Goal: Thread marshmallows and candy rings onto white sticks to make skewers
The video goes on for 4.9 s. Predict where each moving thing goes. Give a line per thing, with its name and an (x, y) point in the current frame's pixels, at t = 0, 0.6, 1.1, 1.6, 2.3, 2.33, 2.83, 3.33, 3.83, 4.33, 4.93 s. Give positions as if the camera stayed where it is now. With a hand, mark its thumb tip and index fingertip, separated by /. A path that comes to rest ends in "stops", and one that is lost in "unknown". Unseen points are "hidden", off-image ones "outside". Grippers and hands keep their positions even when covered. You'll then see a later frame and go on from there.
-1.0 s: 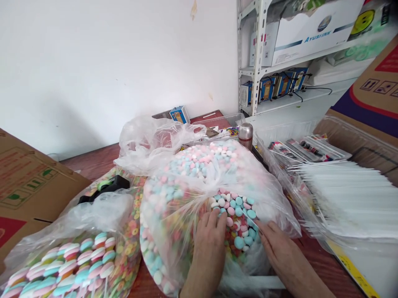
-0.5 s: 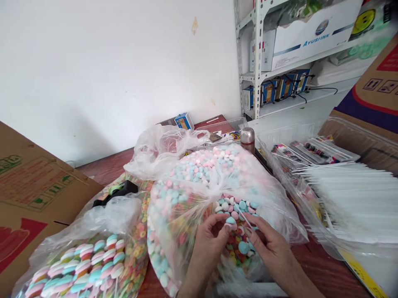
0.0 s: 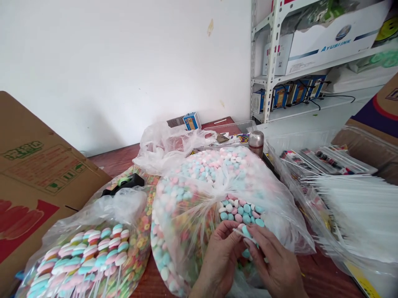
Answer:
white skewer stick: (245, 236) (255, 229) (247, 240) (250, 245) (248, 242) (248, 243) (261, 245) (262, 247) (252, 248) (250, 248) (250, 236)
blue and pink marshmallow: (244, 230) (242, 229) (233, 223) (237, 227) (246, 240) (246, 239) (257, 241) (258, 243) (248, 243) (244, 242) (246, 232)
orange candy ring: hidden hidden hidden hidden hidden hidden hidden (230, 231) (234, 232) (239, 235) (242, 230)
left hand: (240, 226)/(240, 228) (247, 234)/(243, 230) (236, 225)/(232, 222) (241, 231)/(238, 225) (245, 248)/(246, 238) (243, 247)/(242, 233) (229, 235)/(233, 235) (230, 234)/(233, 236) (231, 229)/(229, 225) (239, 236)/(240, 230) (239, 241)/(242, 224)
right hand: (254, 246)/(248, 231) (257, 244)/(250, 230) (270, 272)/(254, 247) (268, 272)/(253, 251) (258, 253)/(252, 253) (259, 250)/(254, 251) (279, 260)/(270, 266) (278, 265)/(267, 266) (260, 253)/(258, 261) (260, 259)/(250, 255) (254, 240)/(249, 245)

